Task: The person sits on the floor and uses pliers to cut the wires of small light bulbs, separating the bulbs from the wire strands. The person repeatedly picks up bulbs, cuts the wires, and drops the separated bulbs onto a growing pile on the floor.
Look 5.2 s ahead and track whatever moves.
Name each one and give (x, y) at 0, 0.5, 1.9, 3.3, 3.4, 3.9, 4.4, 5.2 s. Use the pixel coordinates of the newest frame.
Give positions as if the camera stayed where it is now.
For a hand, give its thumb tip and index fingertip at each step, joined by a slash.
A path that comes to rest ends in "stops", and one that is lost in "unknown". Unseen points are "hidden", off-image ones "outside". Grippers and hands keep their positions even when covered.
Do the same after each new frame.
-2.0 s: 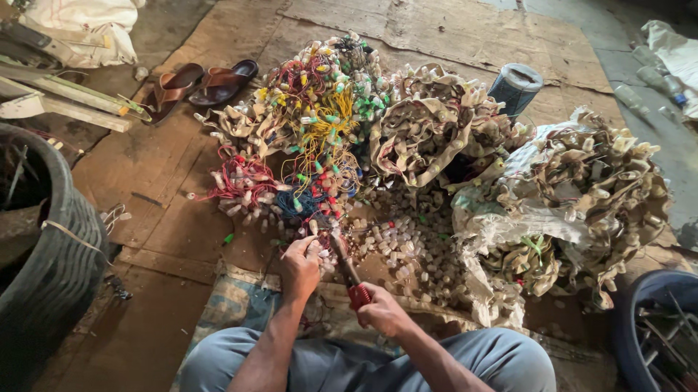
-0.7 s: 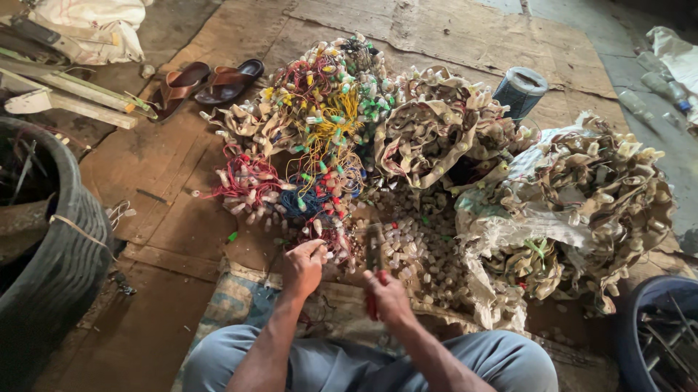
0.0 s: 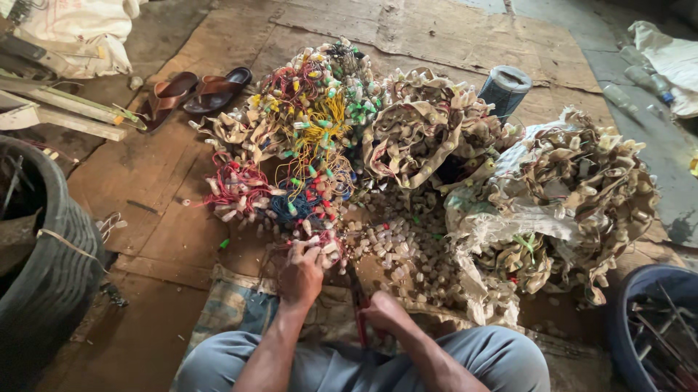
red-handled pliers: (360, 304) (366, 310) (366, 310) (366, 310) (365, 308) (369, 281) (348, 284) (347, 280)
left hand: (321, 257)/(321, 252) (340, 279)/(345, 275) (341, 276)/(343, 273) (342, 264)/(340, 260) (338, 262)/(336, 258) (328, 252)/(325, 247) (324, 251)/(321, 246) (324, 248)/(323, 245)
right hand: (360, 309)/(367, 314) (357, 268)/(353, 275) (360, 275)/(357, 272) (367, 287)/(369, 284) (372, 297)/(375, 296) (368, 303)/(364, 289) (357, 315)/(356, 301) (346, 297)/(348, 306)

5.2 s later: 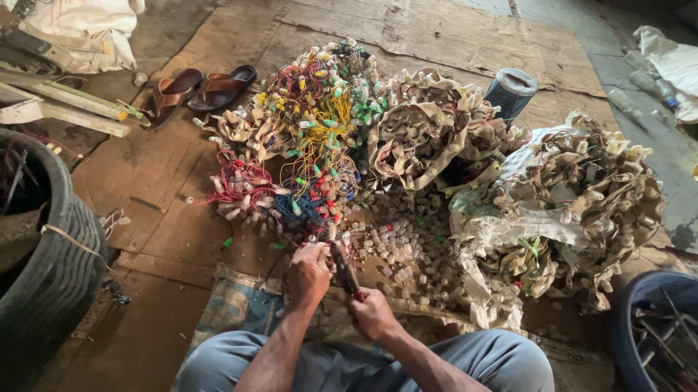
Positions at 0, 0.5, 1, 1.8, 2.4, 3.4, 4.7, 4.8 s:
red-handled pliers: (348, 280) (363, 289) (365, 309) (365, 309) (365, 309) (365, 309) (365, 310) (363, 298)
left hand: (325, 248)/(324, 244) (335, 260)/(331, 254) (339, 266)/(341, 259) (348, 275)/(350, 269) (345, 273)/(349, 267) (350, 271)/(350, 264) (344, 262)/(341, 257) (342, 260)/(339, 256)
right hand: (346, 297)/(349, 305) (365, 299)/(366, 305) (364, 269)/(360, 269) (361, 266)/(358, 267) (362, 273)/(360, 263) (361, 267)/(357, 268) (373, 306)/(379, 306) (370, 304)/(374, 305)

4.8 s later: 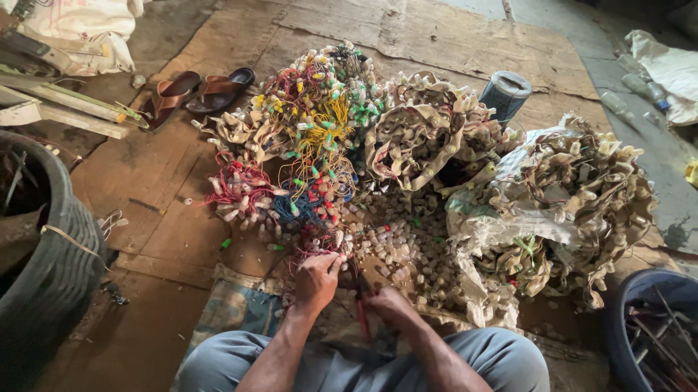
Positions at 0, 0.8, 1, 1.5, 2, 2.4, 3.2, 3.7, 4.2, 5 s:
red-handled pliers: (361, 297) (348, 282) (348, 281) (350, 278) (374, 276) (369, 296) (371, 306) stops
left hand: (341, 259)/(337, 255) (320, 244)/(319, 240) (322, 246)/(322, 243) (322, 248)/(321, 243) (318, 238)/(318, 244) (344, 270)/(344, 264) (347, 275)/(346, 264) (344, 272)/(346, 264) (346, 273)/(347, 268) (350, 278)/(354, 253)
right hand: (368, 304)/(373, 305) (358, 310)/(354, 300) (358, 309)/(353, 299) (353, 296)/(356, 288) (371, 277)/(375, 284) (364, 302)/(367, 310) (358, 261)/(355, 278) (358, 265)/(355, 268) (373, 266)/(367, 261) (361, 268)/(356, 263)

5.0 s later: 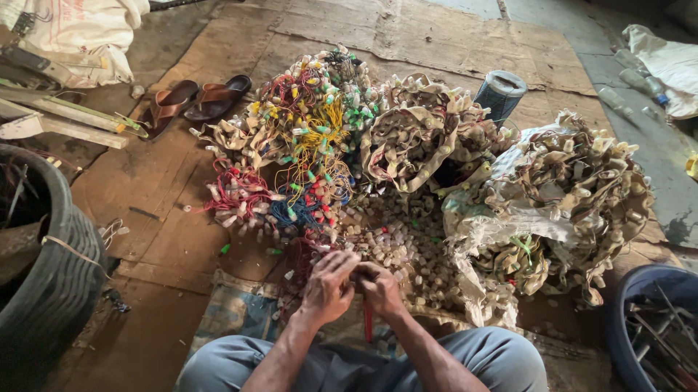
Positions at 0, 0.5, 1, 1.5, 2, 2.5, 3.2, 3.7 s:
red-handled pliers: (369, 310) (369, 310) (369, 310) (368, 294) (349, 281) (351, 282) (364, 293) (358, 318)
left hand: (346, 283)/(349, 257) (350, 277)/(350, 263) (344, 270)/(343, 266) (327, 252)/(325, 248) (321, 247)/(319, 243) (322, 255)/(321, 250) (316, 250)/(317, 249) (311, 252)/(314, 254)
right hand: (357, 272)/(353, 267) (360, 268)/(357, 267) (361, 271)/(363, 268) (371, 301)/(373, 298) (365, 312)/(358, 301) (360, 303)/(361, 288) (363, 301)/(364, 309) (326, 278)/(335, 261)

